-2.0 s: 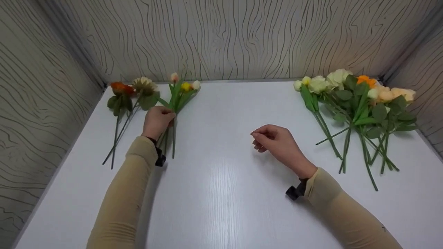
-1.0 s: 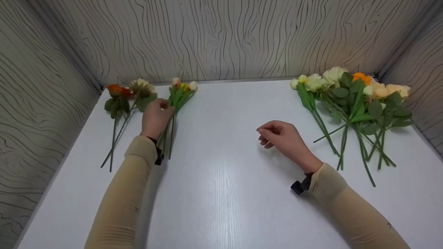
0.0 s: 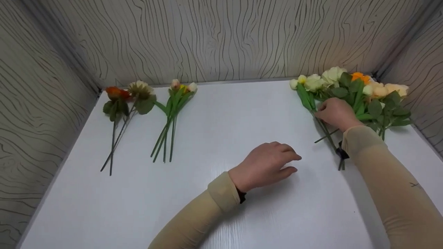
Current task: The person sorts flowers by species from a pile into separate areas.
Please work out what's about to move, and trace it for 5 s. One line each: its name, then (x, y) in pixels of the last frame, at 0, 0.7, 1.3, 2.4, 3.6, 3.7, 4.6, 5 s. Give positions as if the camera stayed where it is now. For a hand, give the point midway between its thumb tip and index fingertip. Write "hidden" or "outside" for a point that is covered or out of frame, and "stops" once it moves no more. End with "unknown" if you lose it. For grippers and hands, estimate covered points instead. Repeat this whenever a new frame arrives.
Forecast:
white tulip: (312, 113) (292, 112) (248, 114) (228, 107) (184, 113) (184, 113) (184, 116) (184, 116)
left hand: (301, 169) (282, 150) (255, 119) (234, 115) (188, 120) (188, 119) (246, 129) (295, 155)
right hand: (323, 123) (301, 124) (258, 137) (257, 144) (258, 145) (259, 145) (280, 131) (320, 121)

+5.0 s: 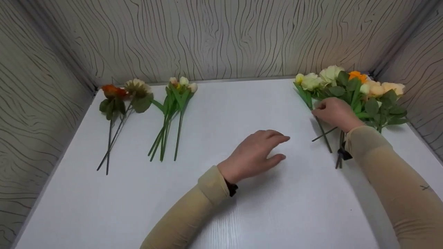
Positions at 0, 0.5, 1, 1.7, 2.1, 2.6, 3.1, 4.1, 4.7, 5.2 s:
pale yellow tulip: (313, 111) (313, 113) (299, 112) (250, 111) (253, 110) (254, 110) (256, 111) (188, 110) (188, 114) (186, 118)
left hand: (292, 154) (304, 163) (288, 145) (258, 116) (259, 117) (260, 119) (261, 117) (192, 120) (188, 122) (196, 117)
right hand: (317, 120) (324, 127) (308, 126) (263, 138) (262, 139) (261, 140) (261, 140) (261, 134) (261, 134) (265, 132)

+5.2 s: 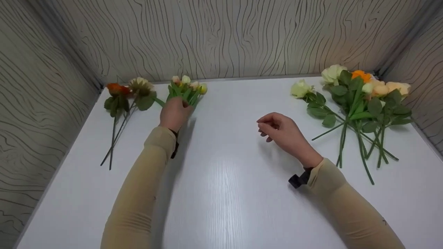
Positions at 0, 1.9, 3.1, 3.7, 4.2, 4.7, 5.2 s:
peach rose: (382, 115) hidden (254, 107) (244, 104) (248, 103) (247, 104) (238, 111)
left hand: (197, 115) (308, 170) (258, 115) (252, 112) (255, 117) (255, 121) (246, 126)

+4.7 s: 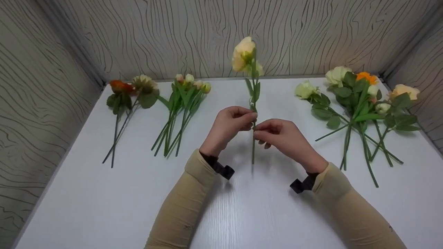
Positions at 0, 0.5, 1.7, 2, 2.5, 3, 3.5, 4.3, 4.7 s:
peach rose: (253, 104) (243, 111) (245, 114) stops
white tulip with splayed leaves: (354, 118) (354, 118) (354, 118) (354, 118) (354, 118) (346, 119) (337, 116) (265, 107) (267, 109)
left hand: (261, 121) (250, 126) (280, 150) (291, 157) (292, 163) (292, 165) (288, 153) (271, 137) (271, 137)
right hand: (261, 137) (280, 120) (296, 119) (336, 119) (364, 130) (355, 128) (341, 123) (275, 119) (274, 119)

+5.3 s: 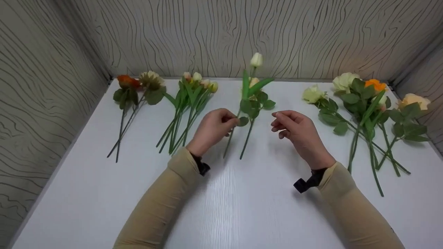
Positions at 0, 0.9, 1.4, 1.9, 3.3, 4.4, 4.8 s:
white tulip with splayed leaves: (242, 105) (201, 111) (205, 113) stops
white tulip: (360, 126) (360, 126) (360, 126) (360, 126) (360, 127) (362, 122) (321, 107)
left hand: (242, 127) (203, 126) (207, 127) (210, 131) (284, 143) (331, 171) (303, 150)
right hand: (279, 122) (276, 124) (275, 125) (275, 125) (352, 124) (362, 128) (322, 115)

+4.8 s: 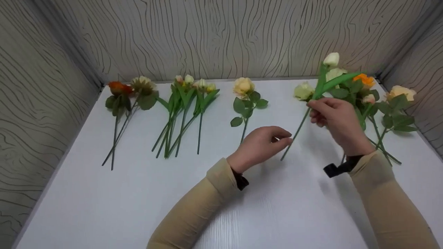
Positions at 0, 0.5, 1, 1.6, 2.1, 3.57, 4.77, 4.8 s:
white tulip: (311, 104) (279, 108) (277, 109) (196, 111) (190, 111) (195, 112) stops
large cream-white rose: (346, 97) (346, 97) (346, 97) (346, 97) (346, 97) hidden (332, 86) (329, 86)
left hand: (297, 146) (279, 143) (275, 141) (203, 128) (196, 132) (313, 165) (306, 146) (304, 144)
right hand: (313, 111) (281, 118) (278, 117) (275, 119) (274, 121) unknown

